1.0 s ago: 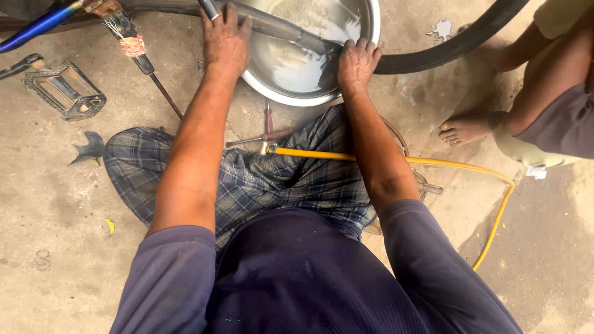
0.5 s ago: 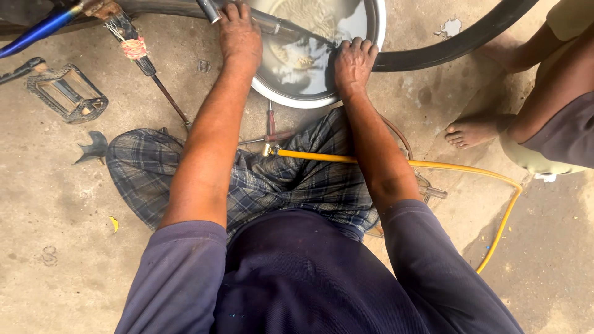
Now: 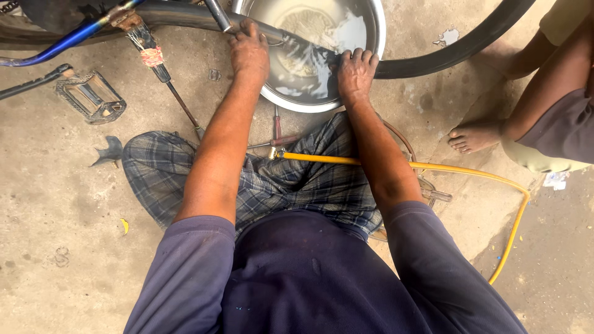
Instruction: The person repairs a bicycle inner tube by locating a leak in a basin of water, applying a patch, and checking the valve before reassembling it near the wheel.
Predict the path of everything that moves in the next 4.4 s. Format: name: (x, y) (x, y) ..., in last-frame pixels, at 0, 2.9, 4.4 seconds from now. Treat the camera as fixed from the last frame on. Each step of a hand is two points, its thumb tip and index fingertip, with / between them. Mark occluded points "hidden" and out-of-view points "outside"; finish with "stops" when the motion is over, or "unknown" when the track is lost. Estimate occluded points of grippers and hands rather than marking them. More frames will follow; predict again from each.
black bicycle inner tube: (311, 50) (343, 57) (331, 19)
left hand: (242, 66)/(257, 31) (77, 45)/outside (98, 28)/(35, 16)

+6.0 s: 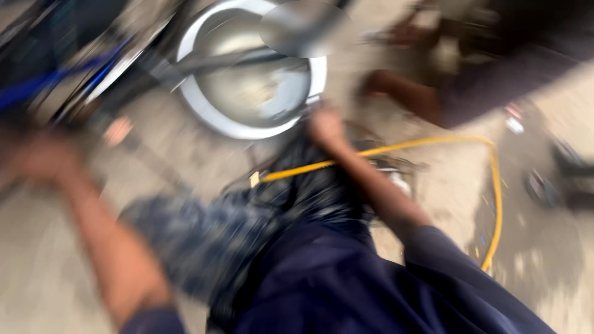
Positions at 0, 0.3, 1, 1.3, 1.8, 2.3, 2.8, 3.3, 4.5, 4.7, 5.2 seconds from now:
black bicycle inner tube: (255, 56) (226, 69) (256, 100) (256, 101) (258, 100) (249, 96) stops
left hand: (47, 133)/outside (20, 138)/outside (13, 140)/outside (79, 151)/(27, 148) (207, 124)/(198, 93) (201, 110)/(200, 90) (201, 111)/(200, 89) (200, 112)/(201, 89) (207, 122)/(196, 92) (159, 120)/(145, 111) (30, 87)/outside
right hand: (309, 123)/(314, 108) (256, 89)/(255, 56) (325, 93)/(331, 78) (294, 96)/(310, 91) (283, 98)/(296, 91) (273, 93)/(286, 89) (278, 90)/(284, 86) (270, 92)/(282, 86) (271, 94)/(280, 78) (272, 107)/(276, 85) (273, 103)/(272, 84)

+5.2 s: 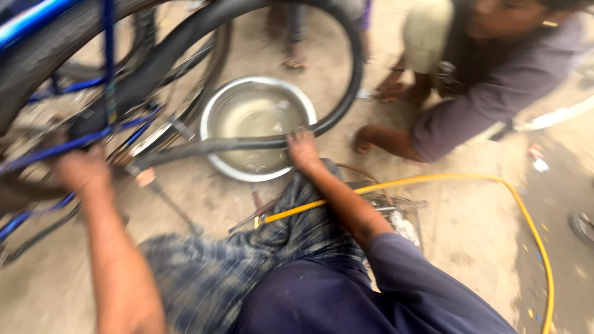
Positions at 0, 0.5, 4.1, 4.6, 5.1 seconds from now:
black bicycle inner tube: (265, 143) (262, 140) (256, 130) (269, 100) (236, 127)
left hand: (102, 146)/(79, 140) (97, 146)/(73, 143) (36, 229)/outside (83, 189)/(60, 196) (63, 187)/(15, 205)

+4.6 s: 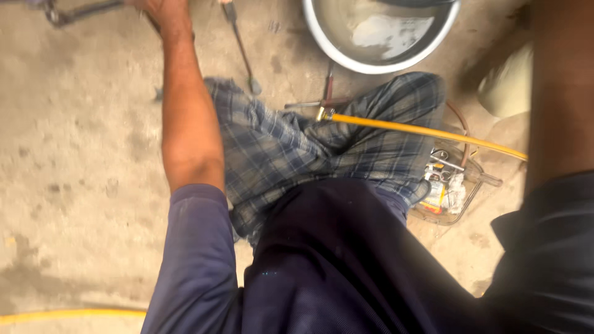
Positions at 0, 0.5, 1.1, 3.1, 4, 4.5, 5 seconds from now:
black bicycle inner tube: (408, 3) (366, 15) (367, 35) (449, 73) (380, 38) (377, 37) (385, 53)

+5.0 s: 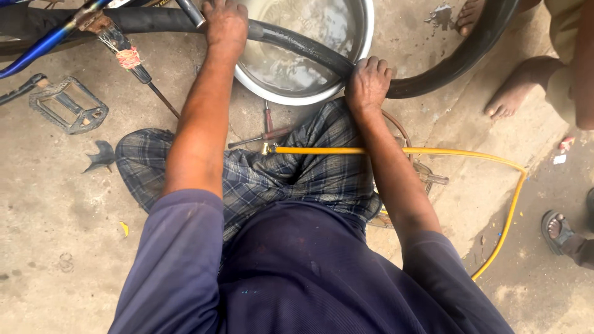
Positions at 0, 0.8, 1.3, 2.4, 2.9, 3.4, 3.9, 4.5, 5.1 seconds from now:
left hand: (238, 20)/(238, 12) (246, 23)/(242, 15) (244, 31)/(239, 11) (248, 28)/(242, 18) (248, 27)/(242, 17) (248, 30)/(242, 17) (248, 30)/(242, 16) (248, 29)/(242, 18) (246, 23)/(240, 13)
right hand: (357, 78)/(365, 68) (351, 71)/(354, 64) (349, 69)/(351, 63) (344, 65)/(352, 56) (347, 63)/(351, 54) (342, 64)/(353, 52) (343, 65)/(352, 52) (345, 67)/(351, 54) (342, 68)/(349, 57)

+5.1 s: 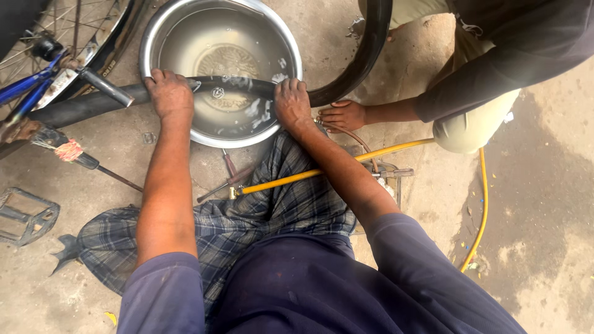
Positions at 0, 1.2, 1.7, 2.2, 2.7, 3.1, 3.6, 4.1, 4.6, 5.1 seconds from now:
black bicycle inner tube: (246, 85) (248, 83) (249, 83) (242, 84) (238, 89) (231, 89) (223, 198) (198, 212) (190, 243) (232, 228)
left hand: (181, 84)/(173, 77) (185, 91)/(176, 80) (187, 90)/(178, 76) (203, 103)/(190, 74) (205, 111)/(193, 76) (218, 98)/(205, 96) (170, 145)/(190, 147) (149, 179)/(169, 173) (128, 223)/(134, 215) (182, 201)/(182, 199)
right hand: (281, 99)/(285, 87) (284, 96)/(286, 85) (285, 98)/(287, 83) (285, 92)/(287, 86) (279, 96)/(280, 79) (273, 103)/(276, 87) (233, 213)/(226, 197) (219, 223)/(206, 201) (239, 239)/(235, 223) (395, 199)/(393, 194)

